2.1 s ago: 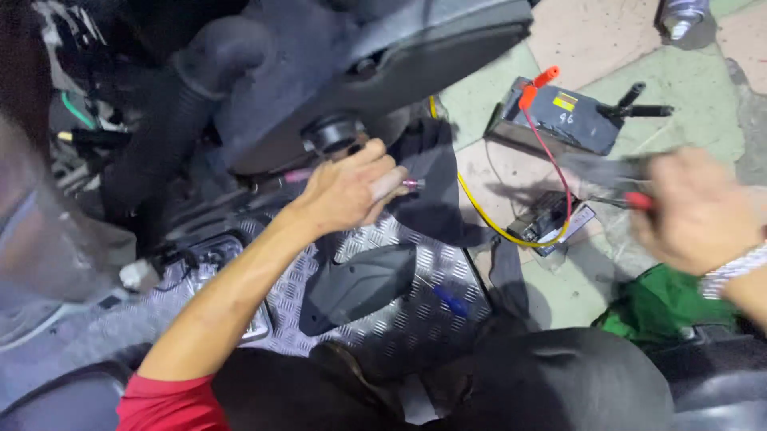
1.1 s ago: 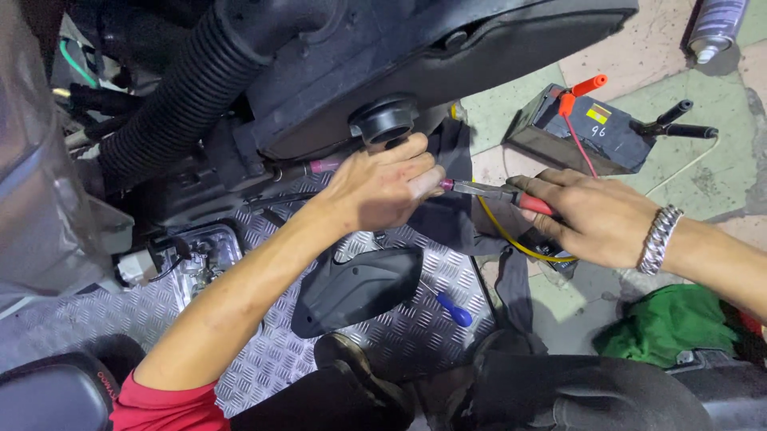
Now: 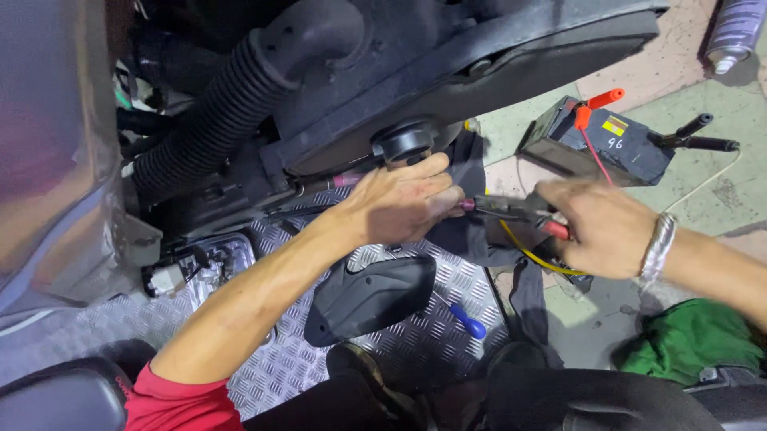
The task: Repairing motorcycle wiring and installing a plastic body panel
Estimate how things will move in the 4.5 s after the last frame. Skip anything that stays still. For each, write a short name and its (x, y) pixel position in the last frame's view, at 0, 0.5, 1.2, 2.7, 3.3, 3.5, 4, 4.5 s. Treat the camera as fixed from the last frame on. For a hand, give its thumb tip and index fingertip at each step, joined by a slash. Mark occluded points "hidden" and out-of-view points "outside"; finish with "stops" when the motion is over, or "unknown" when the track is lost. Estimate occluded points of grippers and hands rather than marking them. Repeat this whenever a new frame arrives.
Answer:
red-handled pliers: (533, 213) (571, 234) (527, 210) (522, 203) (506, 237) (518, 217) (519, 188) (518, 216)
left hand: (452, 205)/(438, 202) (458, 207)/(439, 198) (455, 203)/(439, 194) (450, 209)/(428, 202) (451, 219)/(432, 214) stops
right hand: (559, 240)/(551, 219) (569, 252)/(598, 258) (522, 230)/(544, 226) (539, 193)/(532, 171) (502, 263)/(517, 253) (529, 235)/(534, 223) (531, 174)/(536, 167) (528, 242)/(530, 212)

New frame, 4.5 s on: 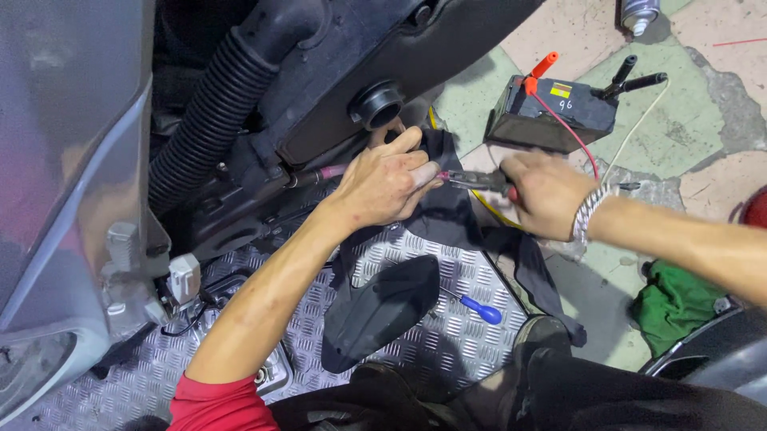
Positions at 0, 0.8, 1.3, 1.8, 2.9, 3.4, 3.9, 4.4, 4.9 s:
red-handled pliers: (500, 183) (495, 200) (492, 201) (498, 179) (521, 232) (520, 239) (520, 243) (521, 242) (536, 281)
pink translucent hose: (385, 172) (386, 172) (384, 172) (383, 174) (378, 167) (383, 167) (390, 174) (389, 173) (385, 156)
small metal bolt: (453, 176) (456, 178) (452, 176) (452, 179) (483, 213) (483, 222) (483, 227) (487, 227) hidden
left hand: (438, 180)/(421, 181) (437, 178)/(425, 178) (437, 177)/(421, 177) (436, 183)/(417, 183) (419, 179)/(413, 177) (433, 167)/(424, 157) (426, 172)/(415, 169) (426, 173)/(416, 164) (480, 258)/(479, 244)
right hand: (515, 205)/(509, 177) (501, 225)/(509, 210) (487, 220)/(493, 209) (513, 194)/(511, 173) (520, 247)/(530, 246) (519, 258)/(533, 257) (520, 263)/(539, 258) (522, 262)/(539, 259) (527, 304)/(507, 279)

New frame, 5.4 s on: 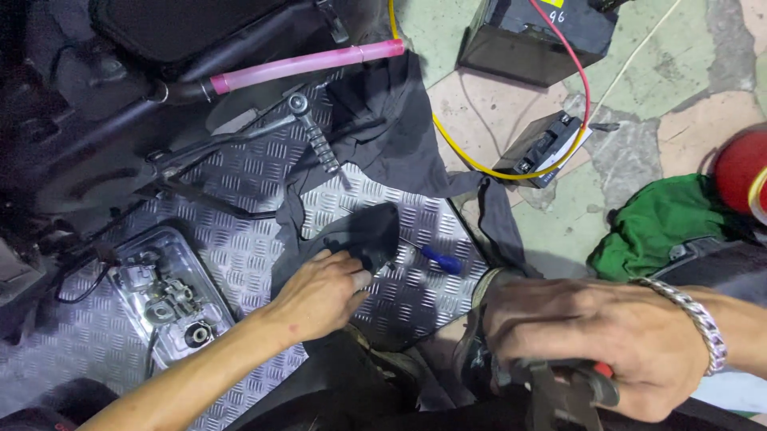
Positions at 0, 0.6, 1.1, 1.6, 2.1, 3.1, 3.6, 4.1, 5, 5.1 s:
red-handled pliers: (575, 393) outside outside (483, 278) (474, 288) (468, 267) (466, 267) (461, 263) (439, 227) (434, 222)
small black plug: hidden hidden hidden hidden hidden hidden hidden hidden (406, 217) (413, 203)
left hand: (368, 297)/(356, 293) (367, 298)/(358, 294) (366, 297)/(358, 292) (423, 290)/(421, 245) (446, 280)/(439, 254) (404, 407)/outside outside (431, 380)/(446, 373) (395, 235)/(386, 216) (414, 225)/(400, 209)
right hand: (561, 391)/(508, 380) outside outside (475, 311)/(470, 306) (467, 318)/(449, 315) (454, 290)/(469, 303) (464, 296)/(479, 308) (458, 286)/(482, 304) (434, 218)/(442, 202) (417, 198)/(427, 199)

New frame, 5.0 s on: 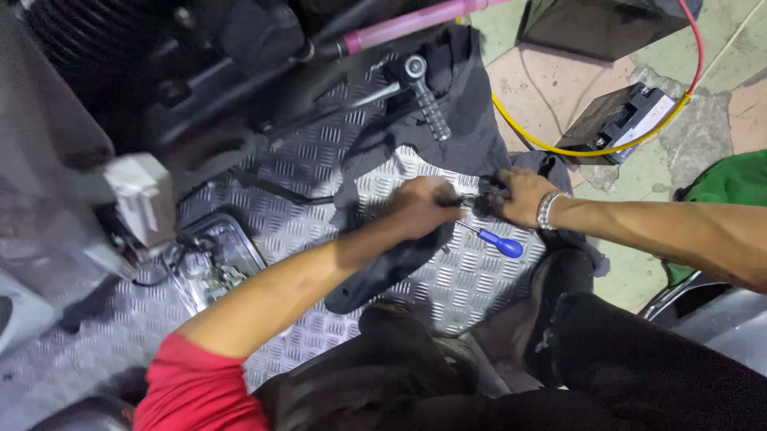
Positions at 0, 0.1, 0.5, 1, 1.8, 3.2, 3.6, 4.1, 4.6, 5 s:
small black plug: (467, 199) (479, 184) (505, 128) outside outside outside outside outside outside outside
left hand: (467, 215)/(452, 197) (487, 204)/(468, 189) (508, 174)/(487, 145) (437, 210)/(437, 204) (334, 52)/(291, 57) outside outside outside outside (536, 27)/(508, 27)
right hand: (493, 200)/(499, 184) (481, 178)/(488, 181) (497, 114)/(512, 116) outside outside outside outside outside outside outside

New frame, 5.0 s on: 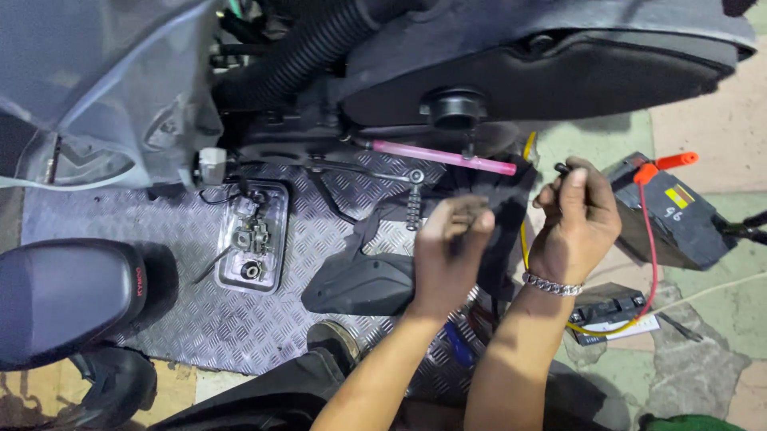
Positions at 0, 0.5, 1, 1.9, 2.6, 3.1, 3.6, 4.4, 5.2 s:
pink translucent hose: (443, 157) (449, 162) (452, 168) (456, 168) (451, 169) (449, 170) (449, 172) (455, 167) (458, 174)
small black plug: (562, 170) (539, 176) (531, 184) (527, 189) (532, 188) (529, 188) (526, 190) (536, 179) (542, 190)
left hand: (488, 213)/(481, 201) (497, 173)/(494, 164) (506, 175)/(502, 169) (518, 177)/(519, 176) (510, 177)/(509, 174) (509, 176)/(507, 173) (513, 183)/(511, 180) (519, 172)/(519, 171) (519, 173)/(514, 199)
right hand: (579, 172)/(571, 166) (549, 178)/(550, 163) (542, 178)/(540, 164) (540, 183)/(535, 187) (541, 179)/(535, 194) (542, 181)/(527, 196) (534, 181)/(524, 194) (552, 172)/(534, 177) (557, 172)/(538, 215)

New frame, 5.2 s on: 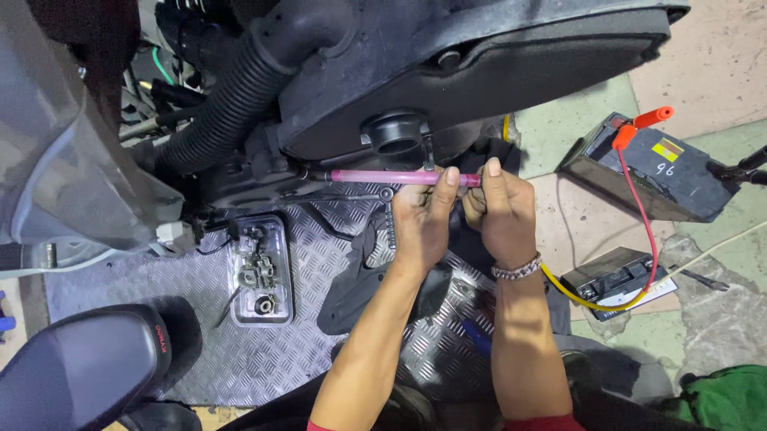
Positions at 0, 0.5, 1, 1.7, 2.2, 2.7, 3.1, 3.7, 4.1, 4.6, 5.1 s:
red-handled pliers: (481, 310) (481, 310) (481, 310) (481, 310) (481, 310) (481, 310) (481, 310) (490, 314) (501, 321) (508, 274) (480, 245)
pink translucent hose: (405, 177) (407, 174) (403, 175) (406, 174) (407, 178) (407, 186) (361, 180) (361, 180) (361, 180) (375, 176) (382, 172)
small black plug: (483, 180) hidden hidden hidden hidden hidden hidden hidden (440, 178) stops
left hand: (456, 168)/(459, 194) (484, 225)/(461, 219) (446, 184)/(442, 170) (444, 186)/(444, 183) (451, 184)/(451, 173) (471, 200)/(472, 174) (442, 277)/(479, 251) (448, 219)/(443, 203) (477, 228)/(481, 206) (435, 177)/(441, 167) (445, 178)/(448, 163)
right hand: (494, 158)/(485, 206) (492, 169)/(475, 170) (483, 172)/(471, 171) (485, 173)/(473, 173) (485, 176)/(470, 175) (497, 177)/(482, 176) (495, 224)/(530, 193) (489, 303)/(502, 296) (494, 338)/(509, 340) (498, 324)/(499, 325) (474, 275)/(470, 287)

